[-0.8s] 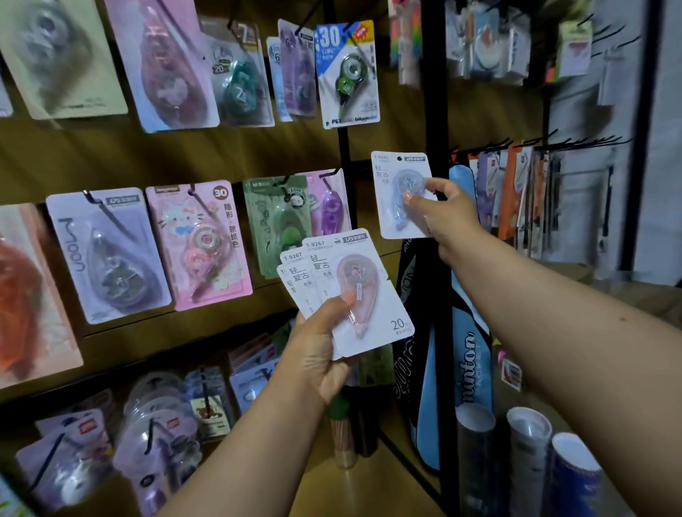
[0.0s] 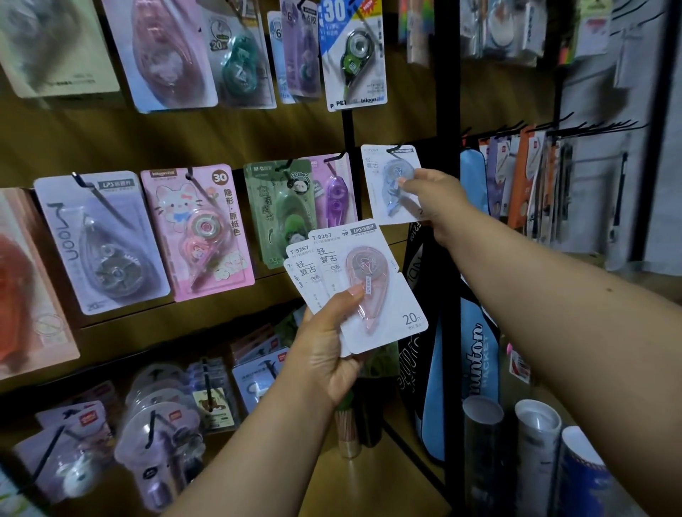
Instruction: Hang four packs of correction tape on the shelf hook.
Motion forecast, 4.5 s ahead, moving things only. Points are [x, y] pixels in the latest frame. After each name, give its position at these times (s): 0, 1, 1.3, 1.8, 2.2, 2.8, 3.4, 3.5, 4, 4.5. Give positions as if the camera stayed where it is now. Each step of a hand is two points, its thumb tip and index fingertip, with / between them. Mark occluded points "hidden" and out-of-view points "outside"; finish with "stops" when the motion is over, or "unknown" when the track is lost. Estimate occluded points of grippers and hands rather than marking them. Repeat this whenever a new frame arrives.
pink correction tape pack: [368, 286] [401, 225] [416, 176] [398, 182] [384, 190] [376, 193] [376, 193] [376, 193] [376, 193] hidden
yellow correction tape pack: [320, 281] [346, 286] [348, 291] [352, 294] [349, 294] [368, 273] [414, 178] [413, 175] [403, 182] [384, 191]
yellow correction tape pack: [303, 284] hidden hidden hidden hidden [319, 286] [341, 289] [344, 290] [348, 294] [356, 289]
left hand: [372, 292]/[362, 265] [357, 281]/[356, 268] [362, 288]/[361, 276] [367, 291]/[365, 278] [363, 293]/[360, 278] [365, 286]/[362, 265] [354, 285]/[357, 274] [356, 288]/[361, 276] [357, 293]/[360, 283] [353, 300]/[354, 285]
right hand: [398, 178]/[401, 173] [403, 221]/[430, 203] [415, 166]/[433, 159] [392, 186]/[406, 175] [374, 172]/[401, 173] [369, 256]/[381, 249] [413, 172]/[431, 166] [413, 167]/[425, 166] [403, 180]/[416, 174] [383, 171]/[396, 177]

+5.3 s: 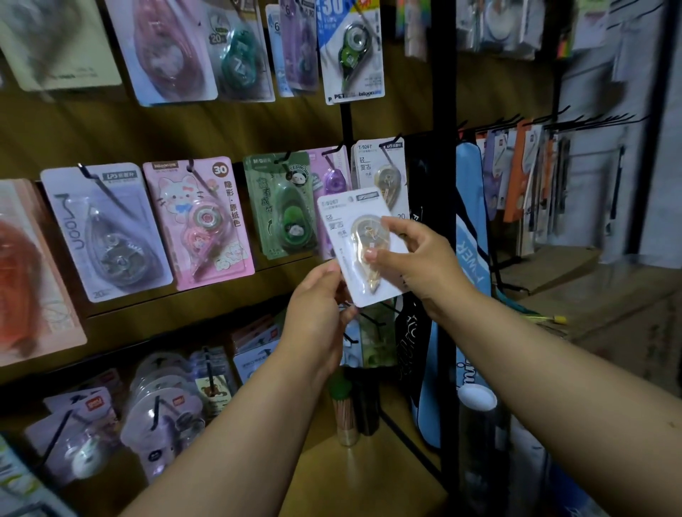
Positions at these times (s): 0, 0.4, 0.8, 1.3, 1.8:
yellow correction tape pack: [365, 246] [412, 165] [404, 169] [397, 174] [383, 183]
left hand: [340, 267]/[356, 257] [341, 277]/[358, 270] [339, 283]/[356, 277] [335, 284]/[351, 280] [326, 291]/[342, 287]
right hand: [365, 255]/[380, 221] [400, 177]/[423, 155] [388, 184]/[408, 164] [385, 188]/[404, 174] [374, 202]/[403, 168]

